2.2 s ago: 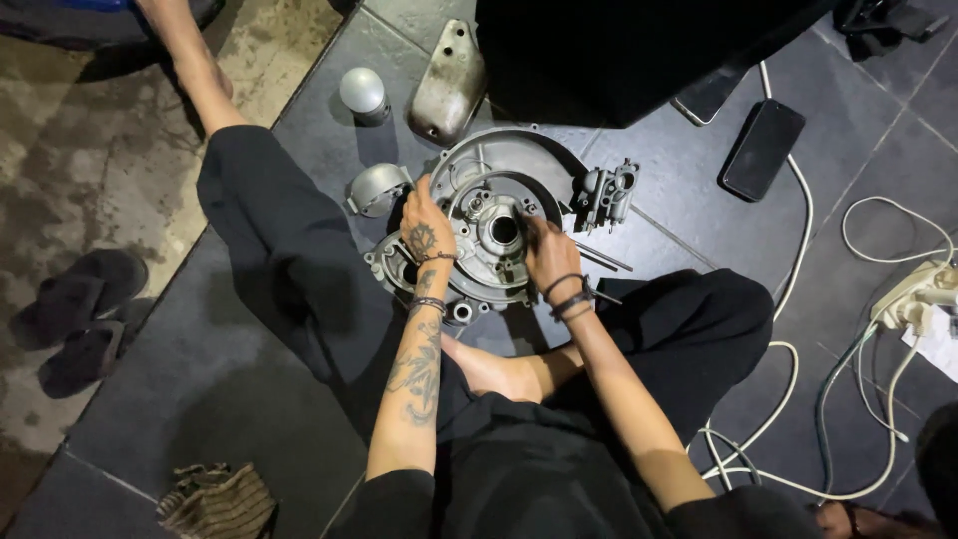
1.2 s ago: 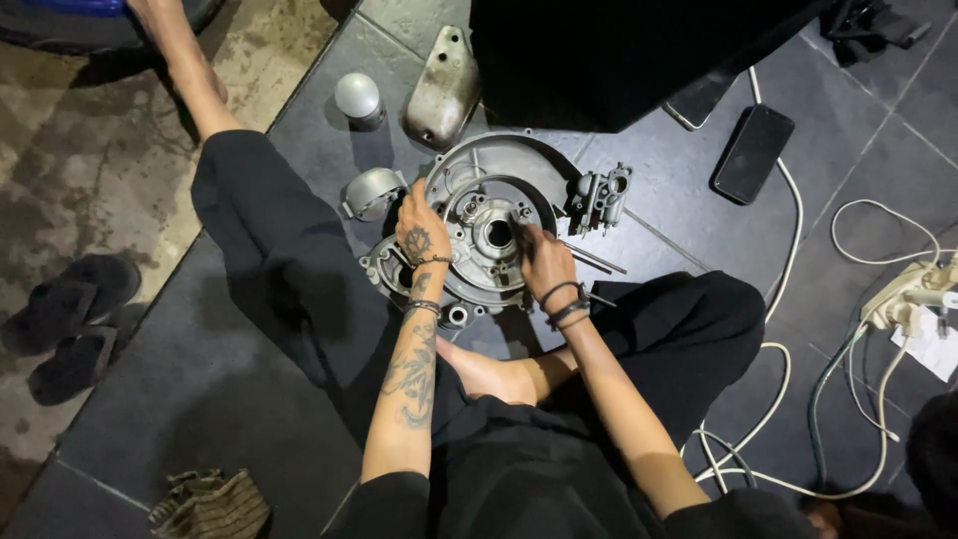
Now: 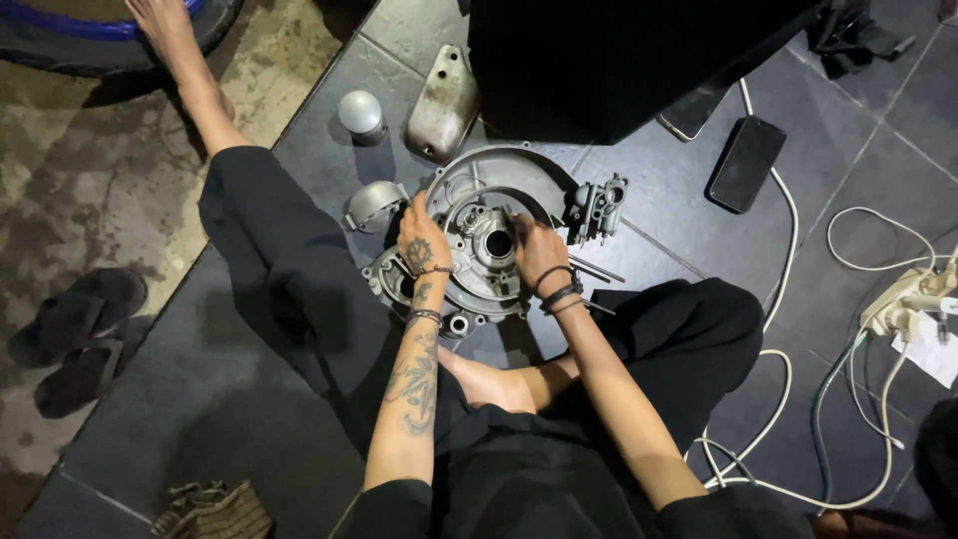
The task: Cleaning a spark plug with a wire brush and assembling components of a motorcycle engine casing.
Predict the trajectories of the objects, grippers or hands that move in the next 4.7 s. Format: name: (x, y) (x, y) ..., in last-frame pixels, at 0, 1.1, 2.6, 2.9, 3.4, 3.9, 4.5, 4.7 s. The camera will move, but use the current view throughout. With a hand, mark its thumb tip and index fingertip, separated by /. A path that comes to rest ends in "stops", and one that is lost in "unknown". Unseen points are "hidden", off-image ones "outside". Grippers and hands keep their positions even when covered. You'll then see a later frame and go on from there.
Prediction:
small wire brush: (512, 225) (540, 232) (552, 234) (541, 257) (519, 278) (552, 269) (522, 259) (510, 279)
right hand: (519, 237)/(515, 224) (551, 264)/(543, 248) (559, 259)/(559, 244) (549, 282)/(544, 269) (542, 297)/(533, 283) (564, 289)/(563, 281) (529, 281)/(528, 267) (520, 297)/(517, 285)

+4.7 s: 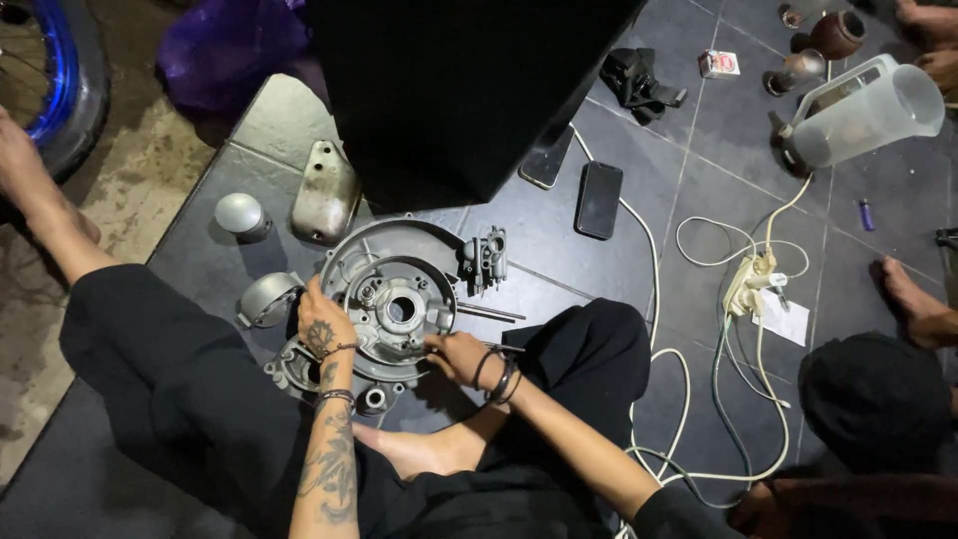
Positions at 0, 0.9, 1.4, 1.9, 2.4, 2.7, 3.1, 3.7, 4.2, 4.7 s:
small wire brush: (418, 343) (432, 338) (427, 328) (432, 316) (435, 324) (443, 320) (459, 266) (438, 307) (421, 289) (415, 277)
right hand: (430, 358)/(426, 347) (449, 349)/(447, 344) (448, 343)/(449, 339) (464, 328)/(466, 324) (445, 339)/(446, 335) (445, 336)/(446, 332) (467, 301)/(460, 289) (464, 331)/(455, 314) (439, 316)/(435, 298) (431, 301)/(425, 287)

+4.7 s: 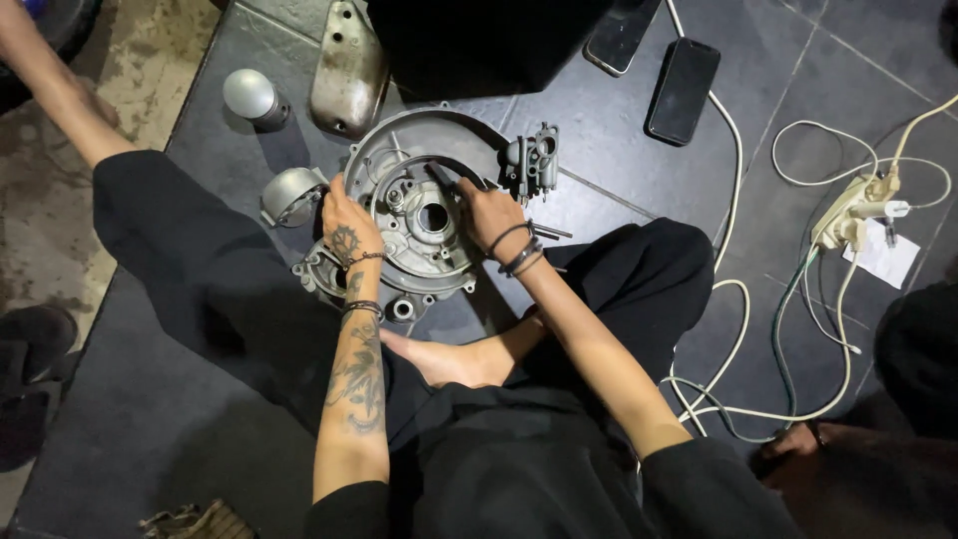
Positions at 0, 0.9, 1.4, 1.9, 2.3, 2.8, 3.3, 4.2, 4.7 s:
small wire brush: (451, 180) (440, 173) (481, 182) (485, 190) (493, 211) (492, 223) (465, 230) (468, 243) (450, 255)
right hand: (467, 208)/(461, 191) (471, 191)/(456, 177) (508, 202)/(506, 200) (511, 202)/(504, 199) (518, 224)/(506, 211) (517, 234)/(519, 234) (484, 216)/(487, 226) (478, 251)/(468, 248) (466, 270)/(458, 258)

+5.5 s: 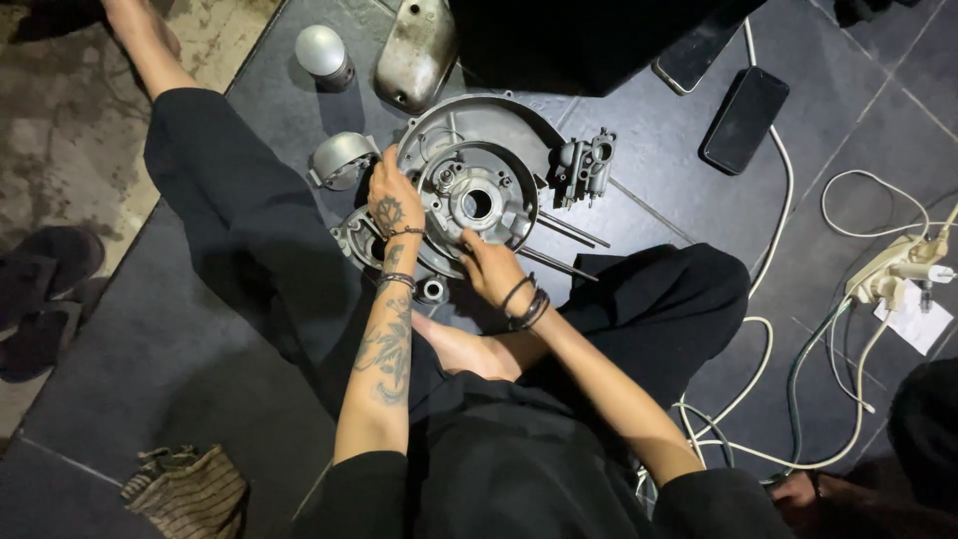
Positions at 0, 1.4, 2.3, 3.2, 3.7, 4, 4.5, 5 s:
small wire brush: (460, 235) (457, 234) (464, 234) (467, 235) (465, 232) (456, 214) (469, 240) (469, 251)
right hand: (464, 256)/(461, 242) (461, 256)/(458, 240) (469, 259)/(468, 246) (476, 257)/(476, 244) (474, 255)/(474, 243) (472, 244)/(470, 229) (480, 263)/(476, 243) (486, 272)/(482, 253)

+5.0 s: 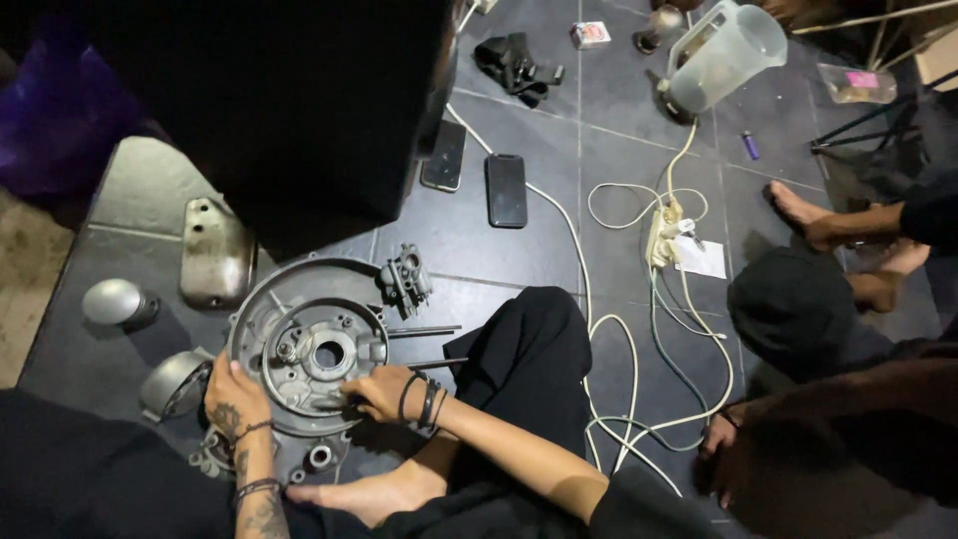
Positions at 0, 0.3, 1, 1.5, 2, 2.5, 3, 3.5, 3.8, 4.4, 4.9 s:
small wire brush: (334, 395) (328, 391) (344, 380) (327, 390) (332, 390) (336, 387) (348, 384) (338, 396) (343, 391) (353, 347) (358, 344)
left hand: (232, 361)/(230, 349) (236, 364)/(226, 349) (232, 360)/(229, 348) (227, 362)/(222, 347) (221, 363)/(219, 347) (220, 361)/(217, 349) (218, 363)/(215, 348) (228, 363)/(219, 350) (233, 363)/(221, 349) (235, 361)/(223, 347) (349, 349)/(335, 307)
right hand: (357, 405)/(347, 390) (359, 406)/(345, 391) (372, 392)/(365, 381) (350, 398)/(344, 389) (357, 397)/(348, 389) (359, 399)/(351, 389) (382, 400)/(359, 390) (374, 399)/(355, 394) (379, 399)/(362, 393) (380, 370)/(365, 348) (397, 381)/(381, 351)

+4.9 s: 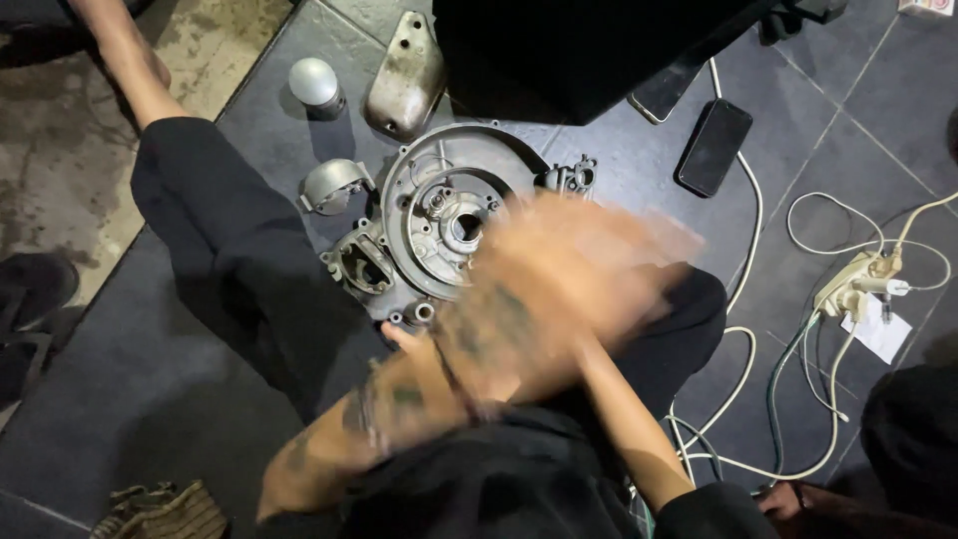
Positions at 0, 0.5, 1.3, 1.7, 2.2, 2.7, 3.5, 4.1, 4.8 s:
small wire brush: (502, 226) (507, 225) (523, 223) (505, 231) (505, 235) (500, 242) (499, 215) (499, 223) (505, 237)
left hand: (568, 235)/(586, 184) (538, 250)/(545, 202) (427, 236)/(430, 203) (407, 207)/(401, 165) (415, 204)/(413, 172) (415, 205)/(422, 188) stops
right hand: (518, 278)/(517, 243) (515, 265)/(512, 242) (531, 258)/(525, 233) (510, 257)/(509, 242) (506, 267)/(510, 250) (504, 272)/(508, 256) (495, 240)/(500, 223) (496, 245)/(500, 231) (501, 265)/(506, 245)

